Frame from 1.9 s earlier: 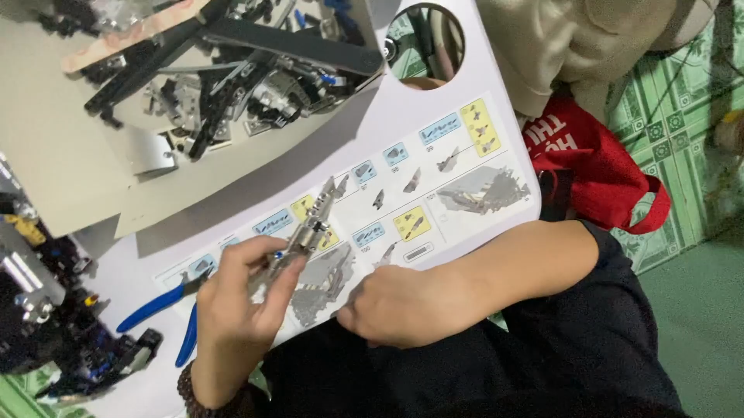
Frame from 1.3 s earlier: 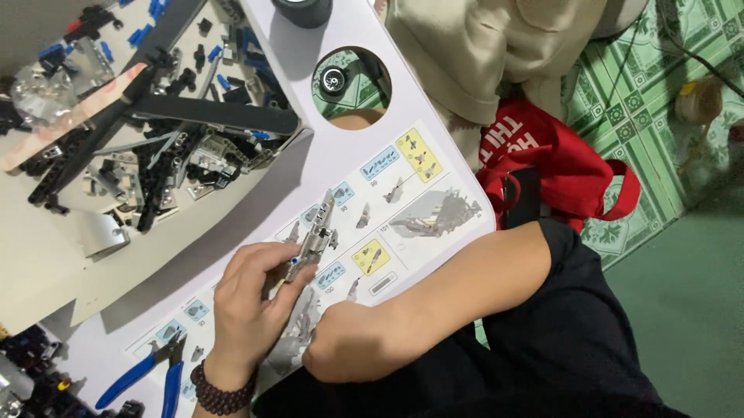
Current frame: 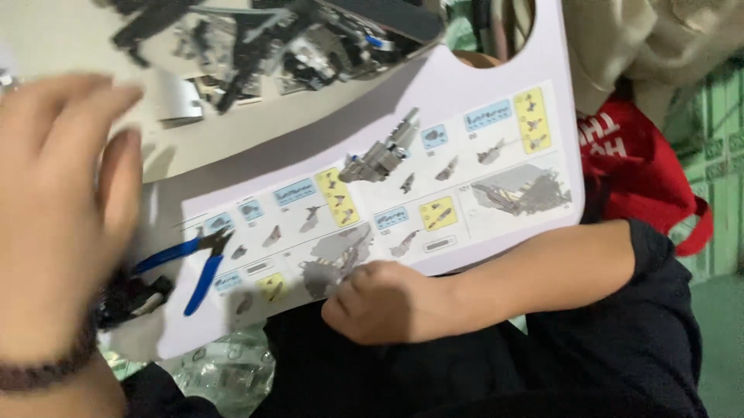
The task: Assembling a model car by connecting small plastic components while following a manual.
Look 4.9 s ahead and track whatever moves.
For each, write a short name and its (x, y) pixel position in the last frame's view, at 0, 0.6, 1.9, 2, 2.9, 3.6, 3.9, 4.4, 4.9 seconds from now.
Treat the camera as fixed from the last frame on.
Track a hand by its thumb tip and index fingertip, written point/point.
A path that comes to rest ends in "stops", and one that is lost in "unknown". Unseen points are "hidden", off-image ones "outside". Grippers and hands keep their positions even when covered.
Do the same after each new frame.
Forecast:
small silver curved wedge piece: hidden hidden hidden hidden hidden hidden (234, 163) (325, 226) (369, 118)
left hand: (117, 141)/(130, 96) (191, 74)/(212, 43) (189, 63)/(173, 40) (192, 66)/(173, 53) (165, 86)/(162, 39) (183, 58)/(175, 44) (253, 162)/(243, 160) (312, 241)/(312, 230) (159, 92)/(158, 54)
right hand: (343, 302)/(350, 299) (331, 277)/(332, 249) (347, 353)/(366, 352) (350, 350)/(372, 353) (338, 330)/(353, 332) (344, 333)/(354, 333) (352, 331)/(359, 336) (343, 235)/(318, 184) (399, 117)/(404, 96)

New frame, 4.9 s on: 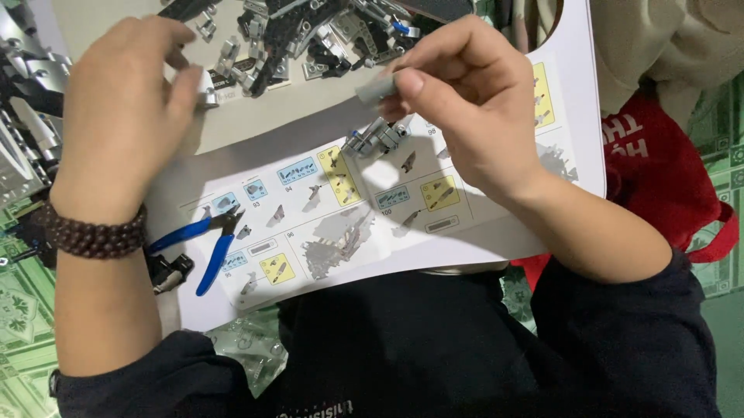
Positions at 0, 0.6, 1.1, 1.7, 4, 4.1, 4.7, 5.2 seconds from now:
small silver curved wedge piece: (377, 89) hidden hidden hidden outside outside (433, 46) (415, 79)
left hand: (182, 73)/(183, 36) (172, 29)/outside outside outside (334, 4)/(336, 0) (325, 11)/(325, 13) (321, 63)/(331, 49) (410, 69)/(416, 13)
right hand: (406, 88)/(411, 67) (343, 220)/(325, 210) (344, 224)/(324, 211) (342, 225)/(324, 210) outside outside (424, 62)/(412, 29) (428, 91)/(423, 66)

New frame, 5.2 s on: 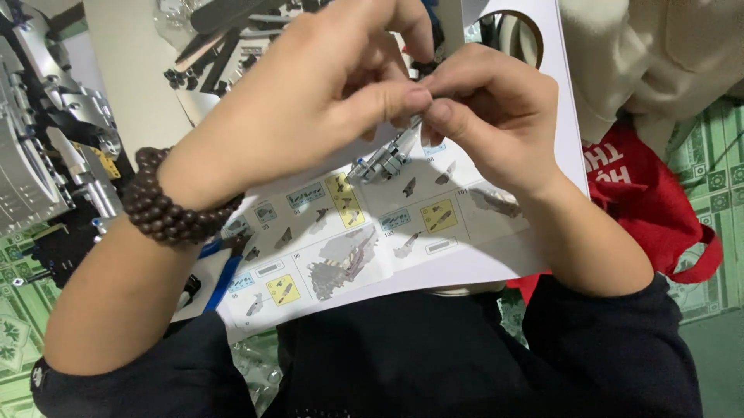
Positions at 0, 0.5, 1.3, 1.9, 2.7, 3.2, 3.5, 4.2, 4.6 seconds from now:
small silver curved wedge piece: (421, 102) (428, 77) (434, 55) (475, 42) (458, 76) stops
black nail file: (227, 12) outside hidden hidden outside outside outside outside outside
pink patterned nail file: (200, 49) hidden hidden outside outside outside outside outside (314, 7)
small clear plastic parts bag: (174, 21) (174, 21) (174, 21) (174, 21) (174, 21) (174, 21) (174, 21) (229, 31) (273, 39)
left hand: (417, 94)/(423, 50) (251, 78)/(229, 65) (218, 35)/(224, 23) outside (330, 59)/(355, 17) (314, 41)/(333, 16) (293, 84)/(316, 76) (203, 27)/outside (289, 134)/(303, 69)
right hand: (430, 112)/(426, 92) (443, 83)/(442, 66) (449, 65)/(446, 48) (491, 45)/(492, 31) (468, 83)/(467, 76) (469, 87)/(467, 74) (474, 88)/(472, 75) (472, 83)/(470, 67) (471, 82)/(467, 71)

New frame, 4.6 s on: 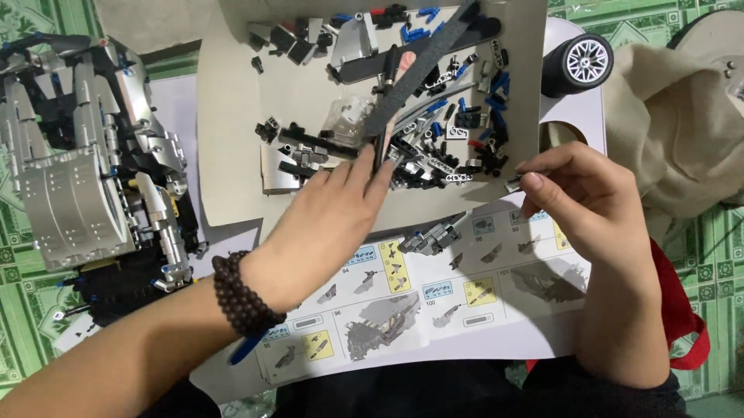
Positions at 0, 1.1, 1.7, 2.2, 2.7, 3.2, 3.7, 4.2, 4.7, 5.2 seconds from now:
small silver curved wedge piece: (515, 183) (500, 188) (476, 193) (472, 222) (523, 178) (508, 196) (535, 178) (533, 174) (539, 161) (556, 150)
small silver connector brick: hidden hidden hidden hidden hidden (499, 175) (522, 159) (523, 155) (531, 142) (546, 133)
black nail file: (421, 67) hidden (396, 65) stops
pink patterned nail file: (395, 104) (336, 136) stops
small clear plastic parts bag: (349, 120) hidden (304, 107) stops
left hand: (355, 204)/(380, 154) (377, 116)/(382, 102) (482, 190)/(469, 190) (373, 122)/(368, 120) (409, 123)/(418, 119) (499, 179)/(521, 143) (398, 101)/(416, 100) (353, 114)/(365, 106) (357, 140)/(359, 127) (425, 124)/(425, 117)
right hand: (528, 187)/(524, 176) (511, 183)/(513, 171) (482, 196)/(481, 188) (486, 226)/(490, 229) (547, 183)/(533, 169) (529, 195)/(516, 183) (555, 178)/(540, 165) (552, 178)/(541, 161) (560, 166)/(548, 150) (576, 156)/(563, 142)

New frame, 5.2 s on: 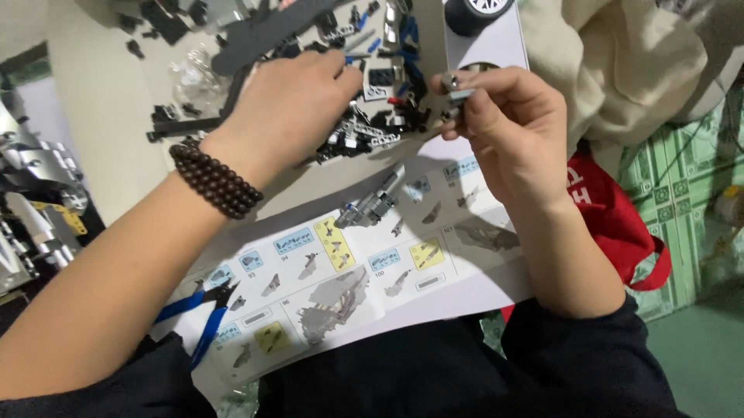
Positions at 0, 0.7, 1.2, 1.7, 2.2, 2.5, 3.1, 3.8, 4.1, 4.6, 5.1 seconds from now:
small silver curved wedge piece: (460, 99) (391, 195) (356, 246) (347, 246) (350, 248) (354, 246) (339, 243) (335, 252) (334, 255) (333, 260) (331, 265)
small silver connector brick: (450, 82) hidden hidden (346, 234) (346, 234) (346, 234) (347, 232) (347, 231) (355, 216) (338, 252) (337, 258)
small black connector pin: hidden (380, 236) hidden hidden hidden hidden (353, 247) stops
left hand: (337, 92)/(336, 83) (341, 275)/(346, 257) (354, 256)/(350, 241) (346, 252)/(341, 249) (352, 254)/(344, 248) (349, 252)/(344, 247) (338, 247)/(336, 238) (334, 261)/(335, 256) (341, 258)/(339, 256) (344, 271)/(339, 272) (349, 288)/(334, 260)
right hand: (480, 102)/(467, 89) (398, 241)/(383, 238) (365, 237)/(362, 241) (360, 240)/(358, 240) (379, 227)/(373, 219) (396, 215)/(385, 203) (369, 234)/(358, 229) (365, 242)/(341, 222) (371, 223)/(352, 208) (357, 259)/(338, 248) (354, 266)/(335, 253)

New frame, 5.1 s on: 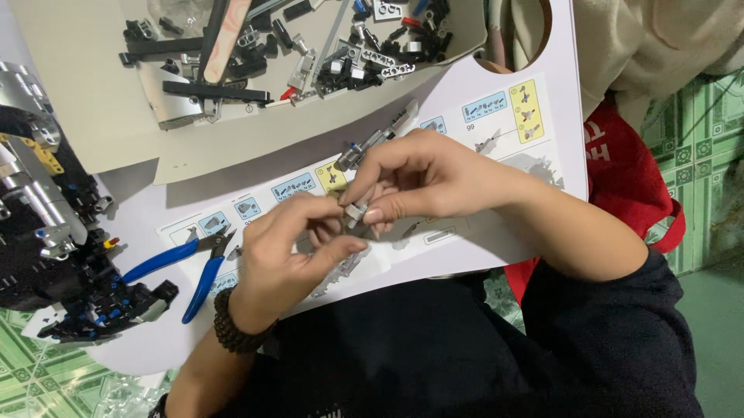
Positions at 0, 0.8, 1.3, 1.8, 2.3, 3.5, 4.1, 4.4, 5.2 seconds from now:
small silver connector brick: (355, 212) (358, 201) (359, 191) (357, 196) (356, 195) (428, 163) (410, 173) (398, 178) (372, 192)
left hand: (364, 246)/(348, 215) (358, 222)/(347, 201) (349, 212)/(342, 196) (351, 215)/(340, 199) (348, 214)/(336, 198) (352, 228)/(345, 207) (347, 224)/(334, 198) (356, 230)/(346, 205) (359, 230)/(350, 202)
right hand: (373, 223)/(352, 207) (364, 216)/(343, 205) (362, 207)/(357, 188) (361, 206)/(358, 198) (360, 205)/(356, 195) (454, 170)/(428, 141) (434, 173)/(419, 160) (417, 180)/(402, 174) (393, 201)/(385, 186)

